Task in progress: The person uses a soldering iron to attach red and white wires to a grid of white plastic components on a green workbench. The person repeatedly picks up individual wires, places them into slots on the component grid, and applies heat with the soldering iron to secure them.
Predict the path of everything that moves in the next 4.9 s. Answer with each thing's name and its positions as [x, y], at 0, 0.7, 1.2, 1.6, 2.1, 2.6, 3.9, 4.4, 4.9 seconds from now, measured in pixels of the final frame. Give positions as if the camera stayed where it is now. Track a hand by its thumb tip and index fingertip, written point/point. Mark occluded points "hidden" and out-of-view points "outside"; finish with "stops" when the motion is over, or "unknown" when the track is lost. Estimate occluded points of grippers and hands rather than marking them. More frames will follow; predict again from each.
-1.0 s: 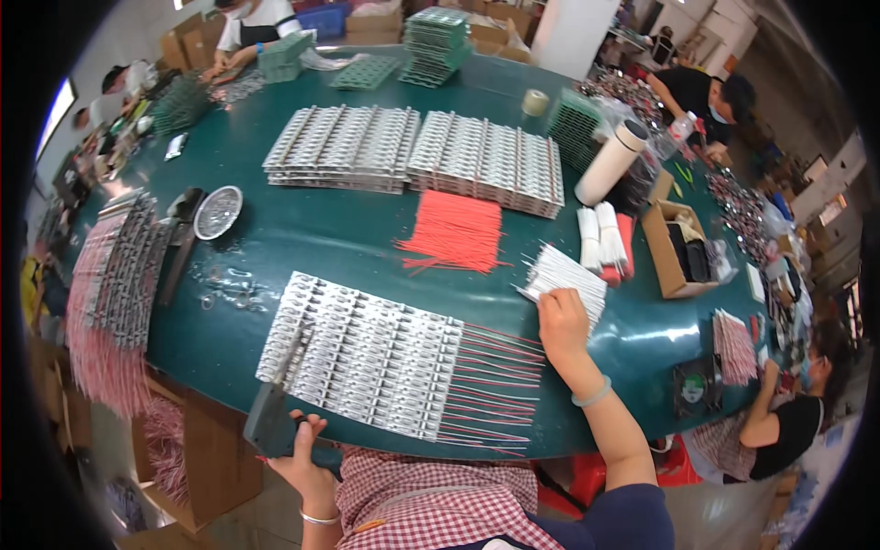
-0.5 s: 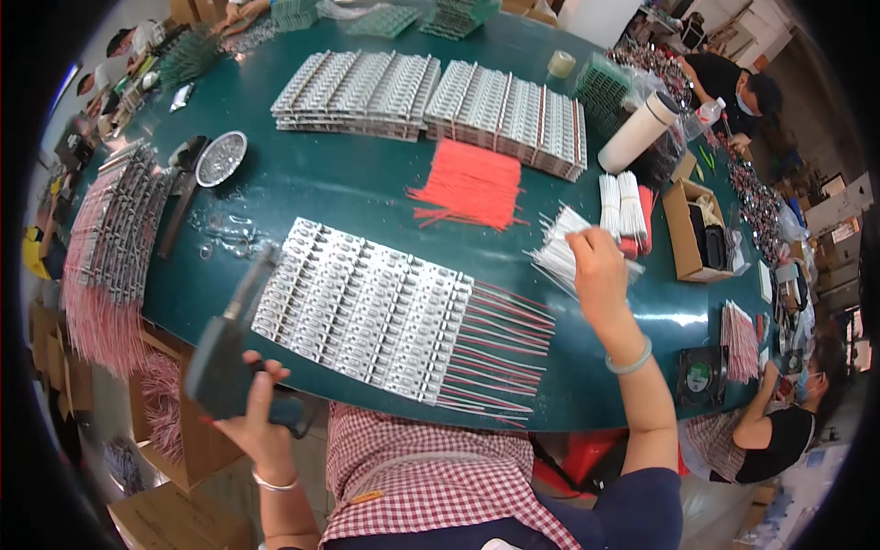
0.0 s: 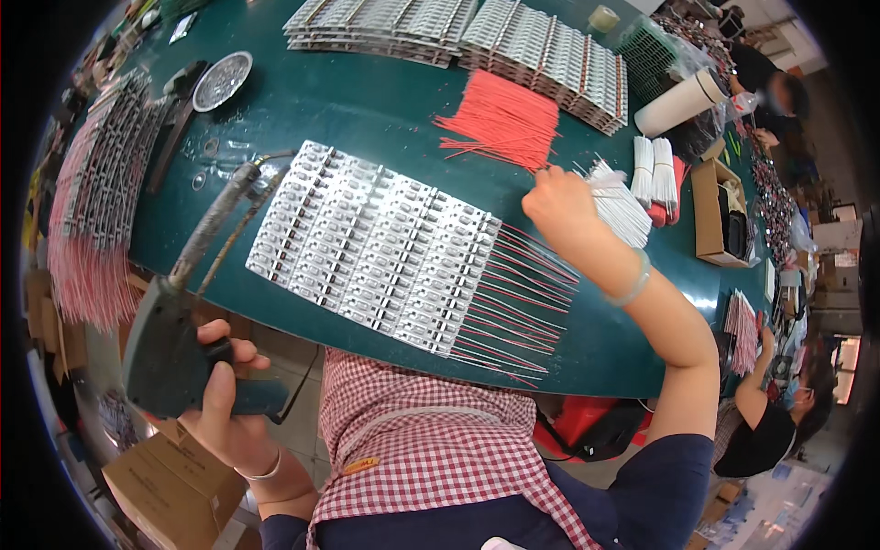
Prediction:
dark green soldering gun: [172, 330] [291, 381] [345, 407] [351, 406] [356, 407] [359, 405] [357, 401] [362, 400] [353, 401]
small bunch of white wires: [580, 192] [463, 328] [451, 333] [453, 333] [454, 332] [454, 330] [459, 324] stops
left hand: [213, 366]/[185, 318] [320, 414]/[300, 384] [355, 429]/[345, 416] [358, 426]/[346, 411] [356, 428]/[346, 414] [359, 429]/[348, 416] [362, 422]/[348, 404] [363, 420]/[350, 406] [361, 420]/[346, 399]
right hand: [547, 210]/[546, 205] [438, 332]/[418, 315] [426, 341]/[412, 324] [427, 336]/[410, 324] [425, 342]/[411, 321] [426, 342]/[411, 320] [432, 332]/[417, 310] [432, 333]/[415, 310] [438, 329]/[423, 304]

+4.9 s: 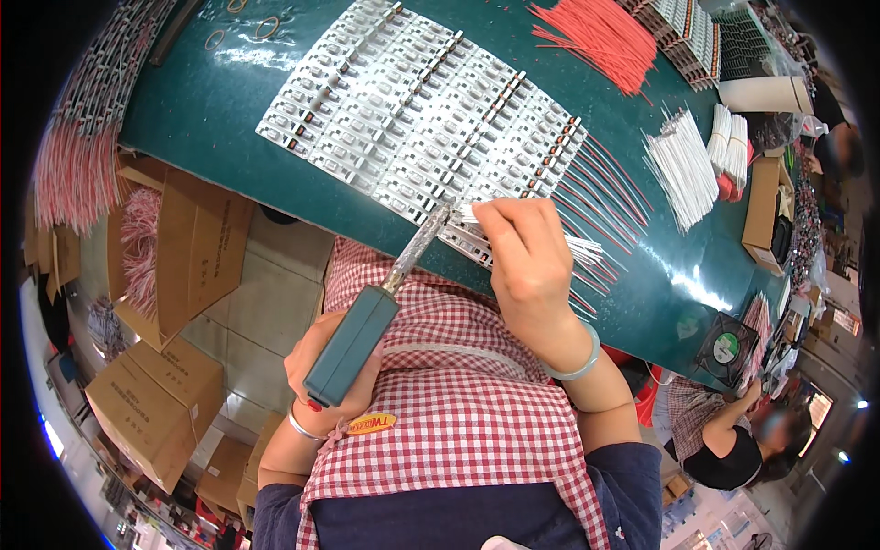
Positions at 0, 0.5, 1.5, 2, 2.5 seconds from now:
dark green soldering gun: [369, 316] [385, 303] [377, 303] [398, 293] [382, 302]
small bunch of white wires: [529, 234] [530, 227] [540, 218] stops
left hand: [374, 342]/[360, 314] [382, 331]/[373, 309] [382, 331]/[368, 301] [393, 319]/[382, 298] [389, 323]/[378, 300]
right hand: [494, 241]/[486, 206] [491, 233]/[483, 199] [502, 227]/[494, 191] stops

